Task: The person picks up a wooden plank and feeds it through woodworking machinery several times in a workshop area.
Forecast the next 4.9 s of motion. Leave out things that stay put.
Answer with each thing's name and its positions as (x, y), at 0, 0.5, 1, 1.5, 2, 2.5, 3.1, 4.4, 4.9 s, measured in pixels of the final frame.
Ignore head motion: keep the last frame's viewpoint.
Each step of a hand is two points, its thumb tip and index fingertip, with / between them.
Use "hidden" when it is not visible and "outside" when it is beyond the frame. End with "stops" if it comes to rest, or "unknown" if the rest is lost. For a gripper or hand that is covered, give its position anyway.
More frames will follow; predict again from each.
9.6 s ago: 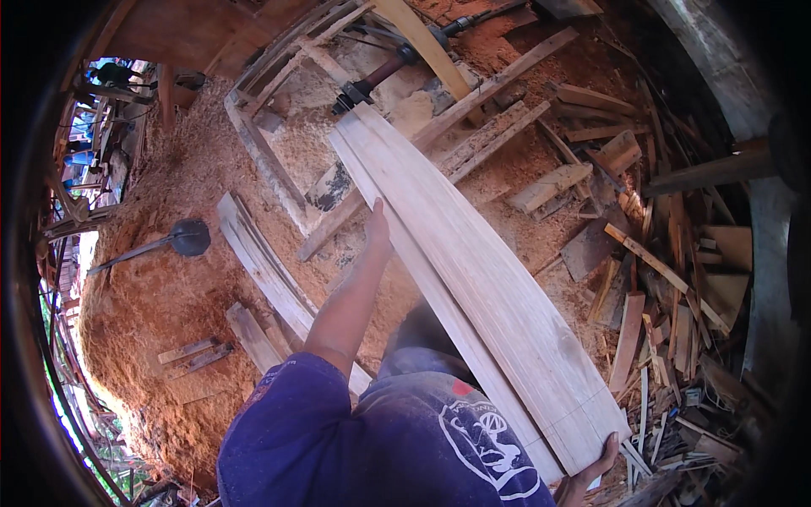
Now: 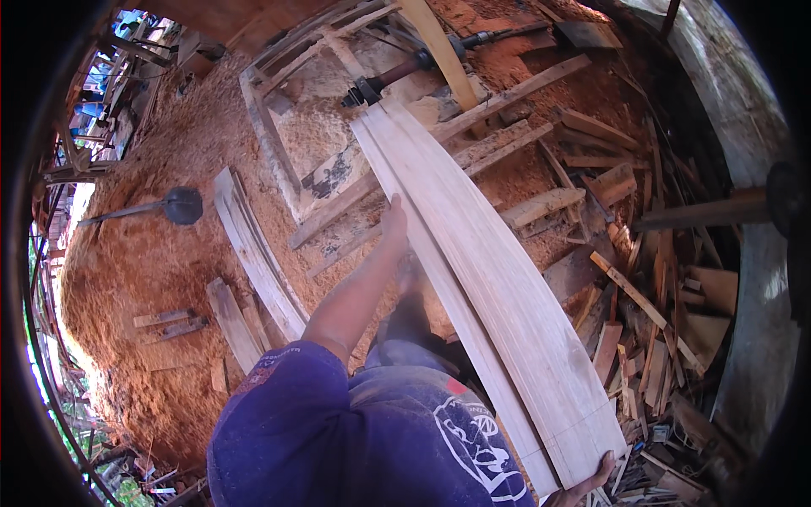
wide pale curved wooden plank: (479, 284) (481, 280) (475, 274) (472, 273) (473, 272) (477, 277) (502, 333) (506, 401) (506, 411)
left hand: (397, 195)/(403, 200) (397, 192)/(402, 195) (395, 189)/(399, 191) (393, 185)/(400, 191) (393, 185)/(399, 192) (391, 185)/(398, 188) (422, 257)/(430, 252) (423, 260)/(440, 259) (417, 290)/(432, 276)

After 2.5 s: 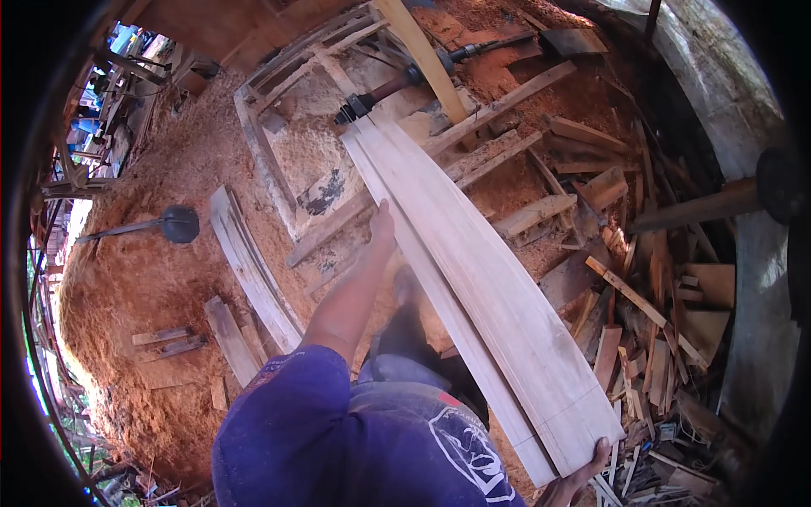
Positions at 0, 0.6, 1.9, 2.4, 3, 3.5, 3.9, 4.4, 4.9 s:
wide pale curved wooden plank: (473, 286) (499, 340) (508, 408) (508, 418) (571, 475) outside (545, 477) (481, 419) (465, 340)
left hand: (384, 201)/(391, 203) (417, 270)/(425, 265) (418, 273)/(435, 271) (413, 302)/(428, 288) unknown
right hand: (609, 441)/(602, 419) (597, 502)/(618, 500) (575, 487)/(563, 474) (567, 500)/(562, 486) (562, 419)/(555, 411) unknown

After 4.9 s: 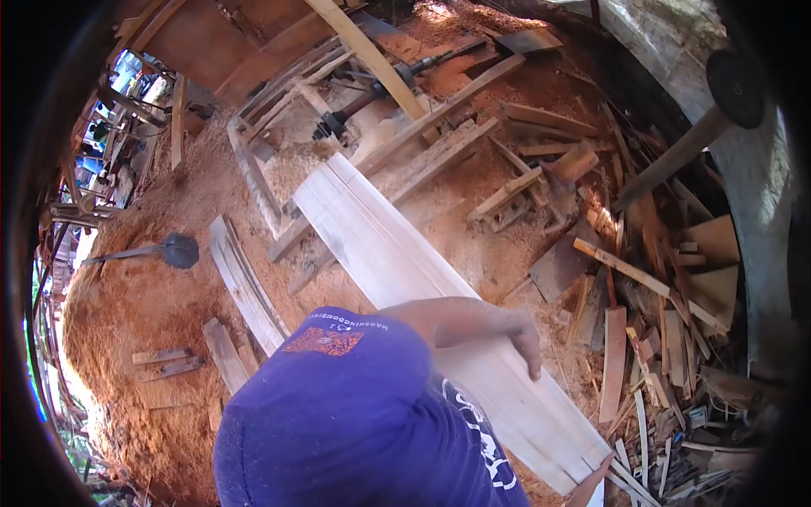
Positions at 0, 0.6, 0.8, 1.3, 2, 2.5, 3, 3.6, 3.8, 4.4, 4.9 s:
wide pale curved wooden plank: (444, 323) (433, 296) (443, 291) (442, 288) (430, 280) (427, 279) (425, 276) (425, 276) (425, 274) (422, 271) (418, 264)
left hand: (536, 379)/(523, 371) (447, 235)/(440, 224) (358, 235)/(353, 243) (355, 224)/(373, 226) (349, 217)/(365, 220) (348, 215)/(363, 219) (346, 212)/(363, 217) (345, 212)/(363, 217) (345, 211)/(363, 215) stops
right hand: (614, 452)/(597, 439) (606, 439)/(587, 437) (613, 442)/(597, 440) (612, 438)/(596, 434) (604, 438)/(594, 437) (604, 434)/(590, 432) (604, 434)/(590, 433) (605, 436)/(591, 435) (605, 436)/(590, 435) (601, 428)/(588, 427) (596, 421)/(585, 422)

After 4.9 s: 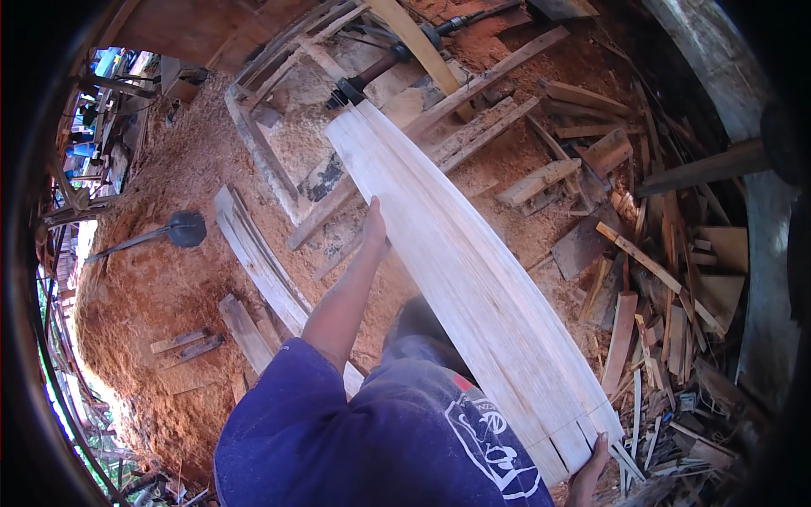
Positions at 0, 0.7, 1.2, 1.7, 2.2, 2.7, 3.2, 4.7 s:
wide pale curved wooden plank: (466, 278) (459, 270) (455, 267) (451, 262) (448, 258) (448, 254) (465, 272) (498, 280)
left hand: (375, 199)/(393, 199) (370, 192)/(387, 194) (367, 189)/(383, 191) (364, 185)/(381, 186) (363, 184)/(381, 185) (363, 183)/(380, 184) (374, 196)/(391, 195) (404, 203)/(416, 202)
right hand: (606, 434)/(596, 427) (599, 427)/(595, 422) (594, 426)/(590, 419) (592, 425)/(588, 417) (590, 423)/(587, 415) (589, 420)/(586, 410) (601, 439)/(596, 428) (632, 435)/(619, 423)

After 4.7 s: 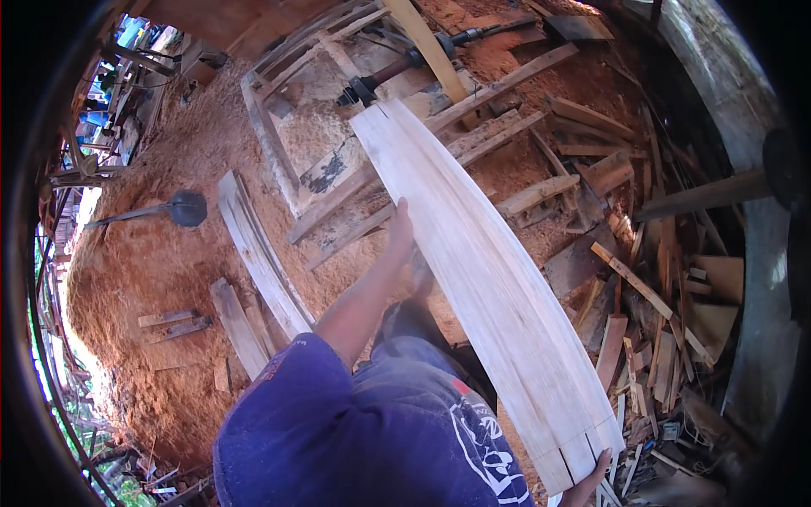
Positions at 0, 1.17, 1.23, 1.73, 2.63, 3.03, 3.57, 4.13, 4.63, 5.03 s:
wide pale curved wooden plank: (484, 283) (483, 277) (482, 277) (483, 275) (475, 266) (472, 261) (469, 254) (466, 248) stops
left hand: (400, 201)/(412, 202) (396, 195)/(407, 197) (396, 195)/(405, 197) (396, 193)/(404, 196) (391, 187)/(401, 191) (390, 183)/(399, 187) (387, 180)/(398, 185) stops

